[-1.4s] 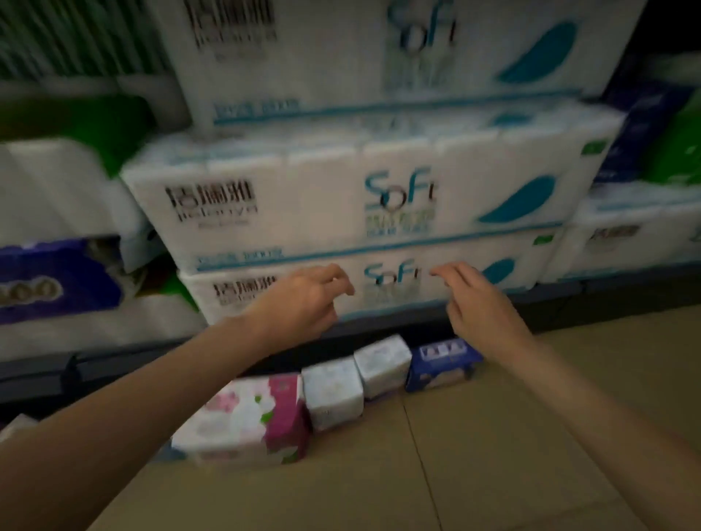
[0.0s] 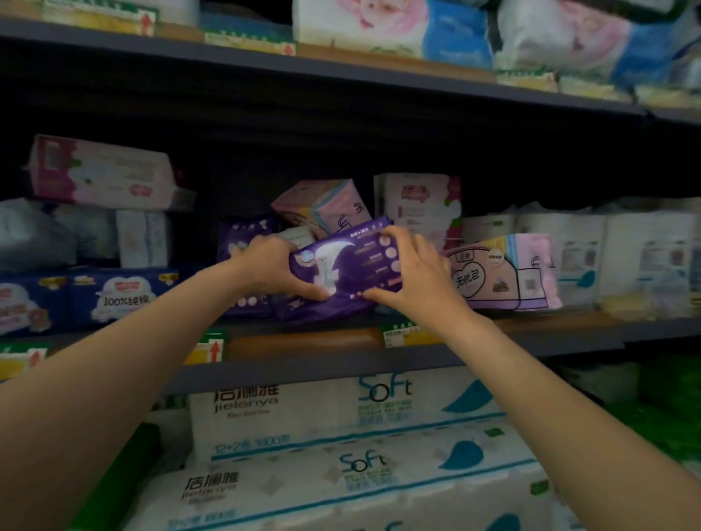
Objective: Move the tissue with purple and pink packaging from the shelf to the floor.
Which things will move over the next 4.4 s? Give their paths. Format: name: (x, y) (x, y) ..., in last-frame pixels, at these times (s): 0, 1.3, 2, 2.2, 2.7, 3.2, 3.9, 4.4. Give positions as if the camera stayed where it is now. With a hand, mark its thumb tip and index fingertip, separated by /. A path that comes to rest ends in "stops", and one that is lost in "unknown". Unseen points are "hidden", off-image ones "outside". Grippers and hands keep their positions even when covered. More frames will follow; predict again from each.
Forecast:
purple sanitary pad pack: (342, 270) hidden outside outside outside hidden hidden outside
pink pack with heart label: (502, 273) hidden outside outside outside outside outside outside

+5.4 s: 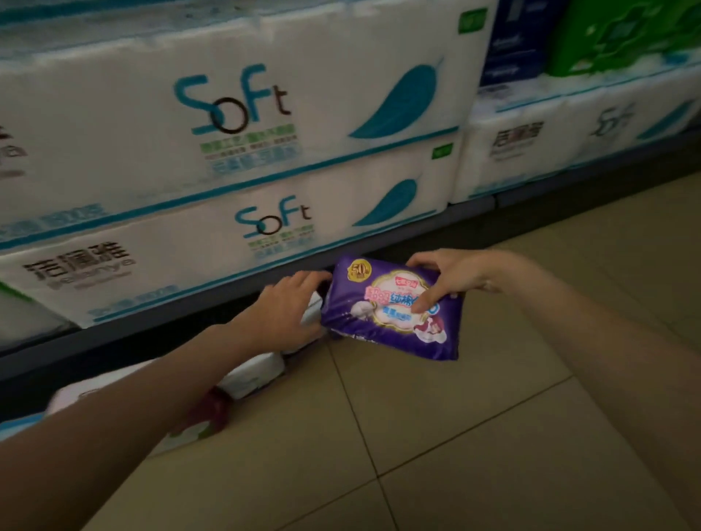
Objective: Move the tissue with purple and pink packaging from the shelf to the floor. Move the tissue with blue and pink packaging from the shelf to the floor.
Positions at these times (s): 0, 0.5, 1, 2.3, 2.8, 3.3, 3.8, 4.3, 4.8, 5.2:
purple sanitary pad pack: (392, 308) (415, 281) (423, 313) (433, 266) stops
left hand: (331, 331)/(333, 277) (422, 298)/(391, 268) (415, 300)/(406, 270) (253, 145)/(284, 122) unknown
right hand: (412, 314)/(400, 276) (440, 292)/(446, 269) (438, 317)/(424, 273) (402, 80)/(368, 40) unknown

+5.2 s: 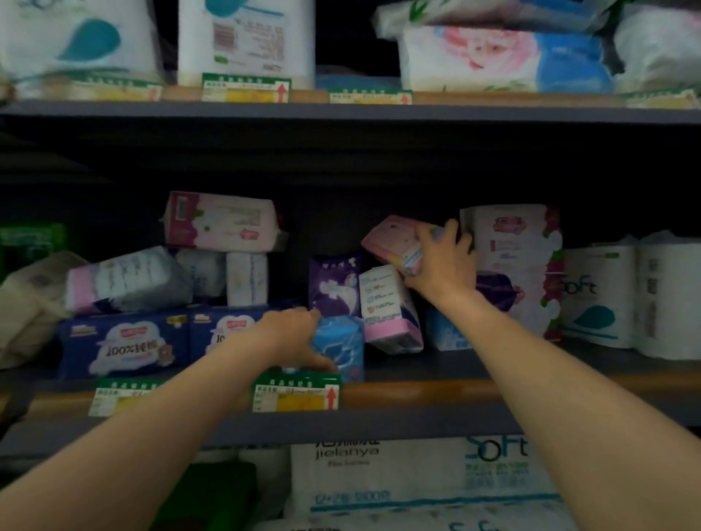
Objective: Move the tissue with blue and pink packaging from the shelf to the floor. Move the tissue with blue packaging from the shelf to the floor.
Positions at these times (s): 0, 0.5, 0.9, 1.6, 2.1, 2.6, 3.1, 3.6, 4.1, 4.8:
pink pack with heart label: (403, 244) (399, 207) (317, 425) outside hidden hidden hidden hidden hidden hidden
small light blue pack: (334, 348) (317, 282) outside outside hidden hidden outside outside hidden hidden
dark blue cotton pad pack: (124, 346) (124, 346) (124, 346) (124, 346) (124, 346) (124, 346) (124, 346) (124, 346) (124, 346) (146, 342)
left hand: (338, 365)/(319, 320) (333, 287)/(282, 259) outside outside unknown
right hand: (401, 269)/(421, 226) (421, 185)/(475, 157) (347, 389)/(388, 366) outside outside outside outside outside (114, 514)/(115, 501) (210, 349)/(217, 292)

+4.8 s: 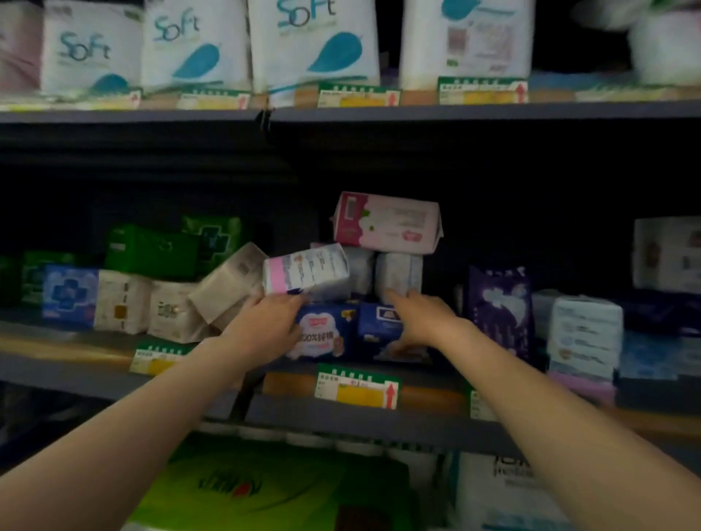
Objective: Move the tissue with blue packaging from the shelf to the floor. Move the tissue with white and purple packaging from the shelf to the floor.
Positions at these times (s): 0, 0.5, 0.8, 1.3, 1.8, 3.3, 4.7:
dark blue cotton pad pack: (320, 332) (324, 333) (275, 313) outside outside outside hidden
dark blue cotton pad pack: (392, 333) (411, 315) (376, 248) outside outside outside hidden
white pure cotton pack with pink base: (584, 348) (584, 348) (584, 348) hidden hidden hidden (645, 352)
purple sanitary pad pack: (660, 311) (660, 311) (660, 311) hidden hidden hidden (639, 309)
left hand: (300, 319)/(306, 289) (307, 349)/(300, 310) (269, 299)/(238, 275) outside outside outside (623, 342)/(596, 302)
right hand: (384, 346)/(382, 290) (420, 314)/(411, 274) (364, 257)/(424, 215) outside outside unknown

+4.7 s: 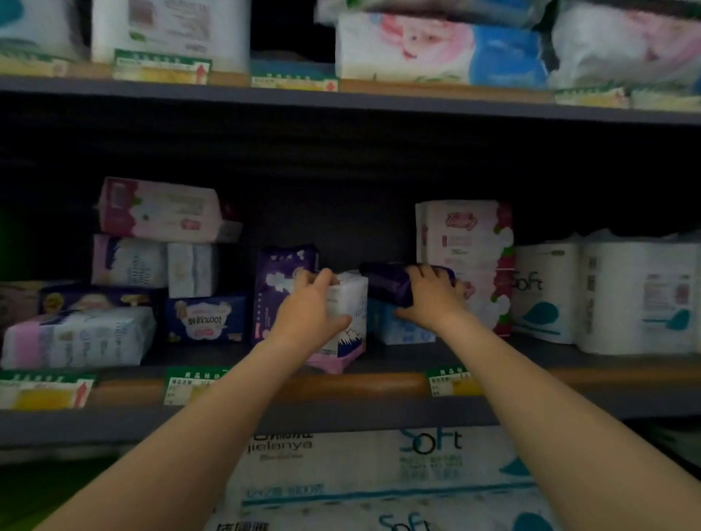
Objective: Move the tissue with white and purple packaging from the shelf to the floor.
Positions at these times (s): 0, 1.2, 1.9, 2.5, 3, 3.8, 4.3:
white pure cotton pack with pink base: (341, 321) outside outside outside outside outside outside
purple sanitary pad pack: (403, 282) outside outside outside outside outside outside
left hand: (350, 313)/(337, 279) outside/(108, 497) outside outside outside outside outside
right hand: (392, 306)/(407, 265) outside/(313, 435) outside outside outside outside outside

